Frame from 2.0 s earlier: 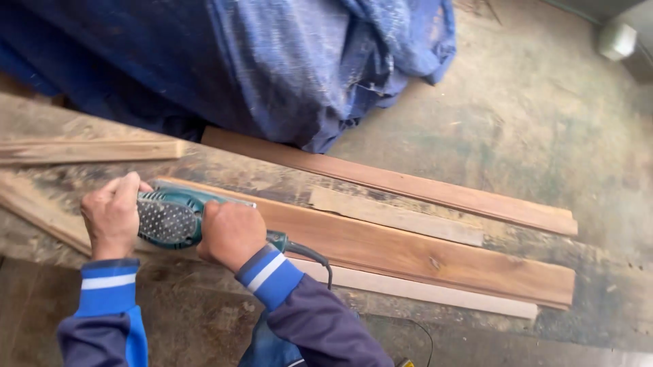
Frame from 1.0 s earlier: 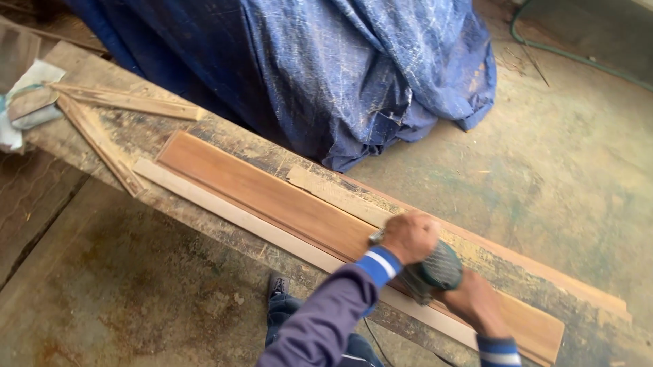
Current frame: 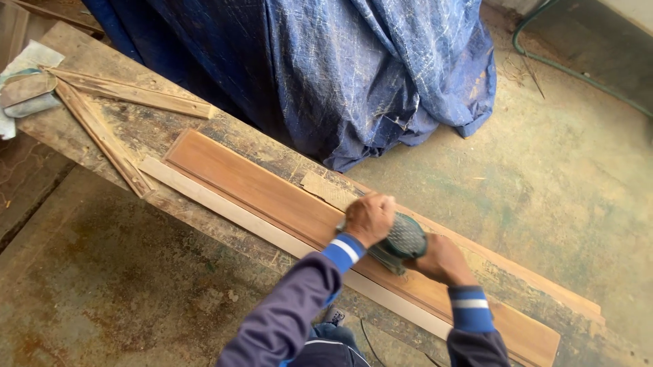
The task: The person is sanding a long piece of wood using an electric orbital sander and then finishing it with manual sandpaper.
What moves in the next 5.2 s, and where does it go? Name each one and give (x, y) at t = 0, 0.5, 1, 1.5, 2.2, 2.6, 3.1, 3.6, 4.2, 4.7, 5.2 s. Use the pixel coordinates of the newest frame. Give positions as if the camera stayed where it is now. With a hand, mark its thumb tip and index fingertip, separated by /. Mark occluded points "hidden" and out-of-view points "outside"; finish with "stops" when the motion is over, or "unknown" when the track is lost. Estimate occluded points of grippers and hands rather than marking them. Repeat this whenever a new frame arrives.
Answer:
teal electric orbital sander: (398, 241) (360, 234) (481, 311) (457, 290) (385, 246) (465, 290) (522, 327) (432, 267) (317, 203) (411, 268) (389, 256)
left hand: (389, 196)/(384, 211) (347, 191)/(344, 205) (475, 270)/(469, 281) (454, 246)/(445, 258) (381, 199)/(376, 209) (438, 254)/(429, 251) (391, 296)/(382, 259) (349, 255)/(337, 245) (311, 157)/(304, 169) (407, 226)/(401, 237) (378, 213)/(373, 230)
right hand: (407, 263)/(418, 253) (367, 259)/(381, 244) (480, 331)/(490, 318) (464, 314)/(475, 306) (391, 269)/(404, 257) (474, 321)/(482, 322) (538, 363)/(547, 358) (454, 298)/(464, 287) (322, 225)/(342, 218) (419, 290)/(430, 276) (393, 277)/(408, 268)

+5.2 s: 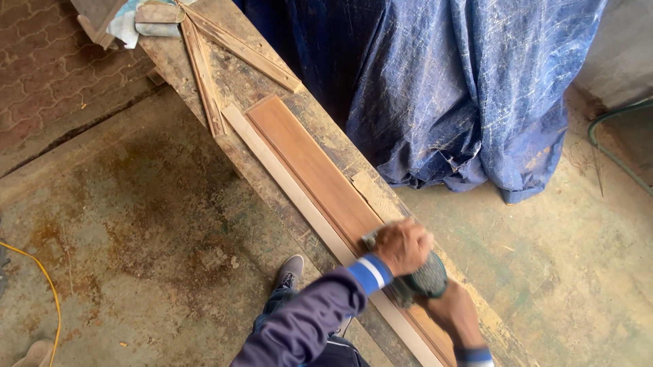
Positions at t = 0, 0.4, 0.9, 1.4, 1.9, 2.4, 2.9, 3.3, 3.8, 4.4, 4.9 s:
teal electric orbital sander: (418, 275) (389, 236) (424, 289) (369, 228) (423, 274) outside outside outside outside (466, 361) outside
left hand: (426, 231)/(415, 245) (397, 193)/(387, 204) (429, 243)/(420, 254) (370, 184)/(362, 197) (437, 231)/(424, 237) (550, 352)/(535, 349) outside outside (518, 355)/(498, 351) (481, 331)/(467, 332) outside
right hand: (414, 297)/(429, 295) (390, 262)/(407, 259) (423, 314)/(436, 304) (371, 252)/(388, 244) (417, 298)/(431, 293) outside outside outside outside outside outside

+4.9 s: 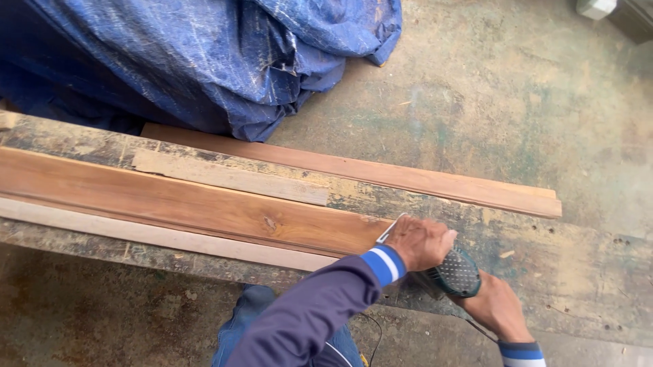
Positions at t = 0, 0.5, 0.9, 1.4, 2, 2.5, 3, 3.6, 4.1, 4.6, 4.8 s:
teal electric orbital sander: (449, 270) (480, 257) (457, 272) (417, 259) (312, 250) (408, 264) (316, 232) (257, 233) (416, 247) (486, 247) (483, 260)
left hand: (451, 235)/(438, 242) (490, 220)/(472, 228) (460, 237)/(443, 246) (411, 224)/(402, 232) (294, 221)/(294, 228) (392, 228)/(385, 241) (293, 195)/(292, 208) (233, 199)/(235, 209) (402, 211)/(395, 220) (484, 213)/(468, 222) (481, 226)/(466, 237)
right hand: (449, 292)/(466, 279) (482, 283)/(496, 272) (458, 293)/(473, 283) (423, 281)/(436, 265) (343, 271)/(343, 252) (415, 283)/(425, 262) (330, 246)/(341, 224) (292, 249)/(290, 236) (418, 265)/(427, 243) (490, 270)/(502, 255) (488, 282)/(501, 268)

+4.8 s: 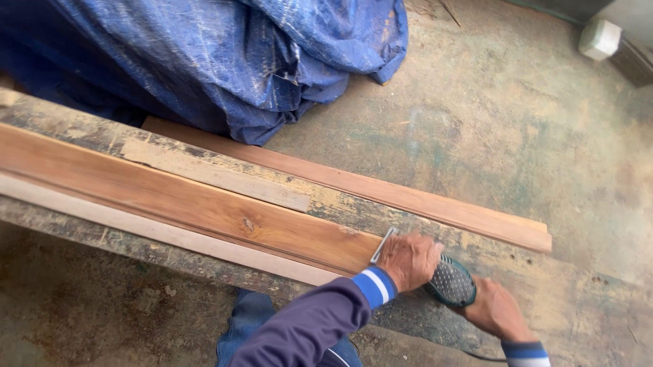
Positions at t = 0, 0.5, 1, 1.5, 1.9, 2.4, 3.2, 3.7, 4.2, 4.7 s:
teal electric orbital sander: (444, 279) (382, 264) (228, 229) (252, 237) (412, 286) (430, 290) (235, 217) (160, 197) (171, 193) (22, 139)
left hand: (440, 245)/(426, 254) (363, 227)/(356, 244) (200, 189)/(207, 202) (223, 197)/(232, 211) (403, 236)/(396, 247) (431, 246)/(422, 248) (197, 166)/(207, 174) (128, 131)/(144, 150) (130, 135)/(146, 150) outside/(9, 114)
right hand: (449, 303)/(465, 290) (395, 289)/(404, 263) (255, 253)/(259, 230) (282, 263)/(284, 235) (415, 311)/(437, 294) unknown

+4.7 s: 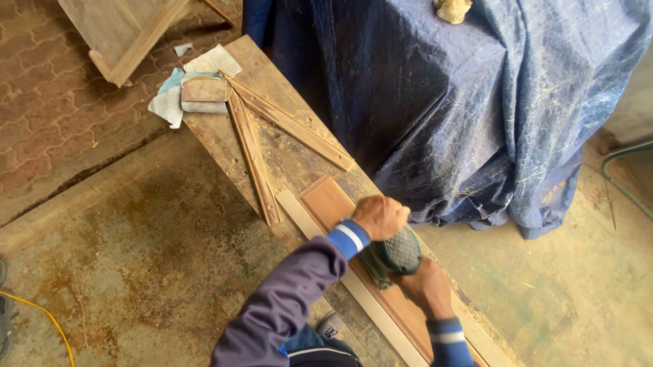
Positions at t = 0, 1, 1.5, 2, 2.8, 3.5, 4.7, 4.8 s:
teal electric orbital sander: (391, 252) (458, 349) outside (356, 245) (387, 281) (442, 326) (427, 321) (452, 355)
left hand: (404, 206)/(389, 224) (477, 307)/(459, 324) (475, 328)/(458, 341) (362, 199)/(349, 217) (392, 234)/(378, 253) (458, 283)/(443, 297) (439, 283)/(427, 287) (463, 316)/(453, 319)
right hand: (392, 276)/(407, 274) outside/(468, 365) outside/(463, 361) (354, 267)/(375, 259) (388, 306)/(405, 303) (444, 354)/(457, 344) (436, 358)/(441, 345) outside

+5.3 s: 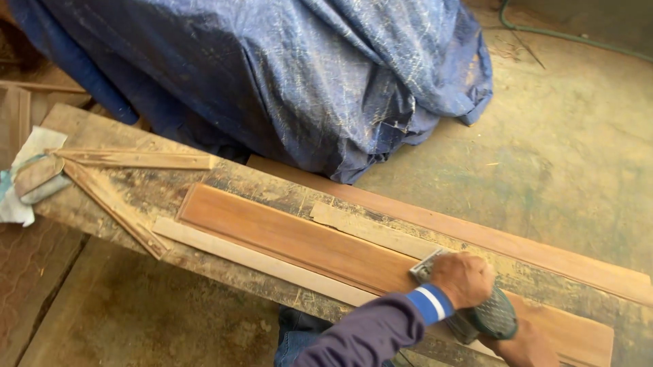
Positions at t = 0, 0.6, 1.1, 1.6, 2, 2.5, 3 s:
teal electric orbital sander: (480, 311) (397, 261) (302, 225) (399, 278) (475, 310) (385, 268) (452, 282)
left hand: (485, 265)/(476, 277) (384, 217)/(383, 231) (284, 185)/(282, 200) (389, 239)/(382, 251) (326, 233)/(322, 213) (293, 257)/(296, 212) (291, 254)/(300, 216)
right hand: (480, 335)/(491, 317) (401, 281)/(416, 272) (310, 245)/(324, 230) (402, 297)/(417, 286) (485, 346)/(494, 319) (415, 305)/(416, 285) (465, 315)/(473, 307)

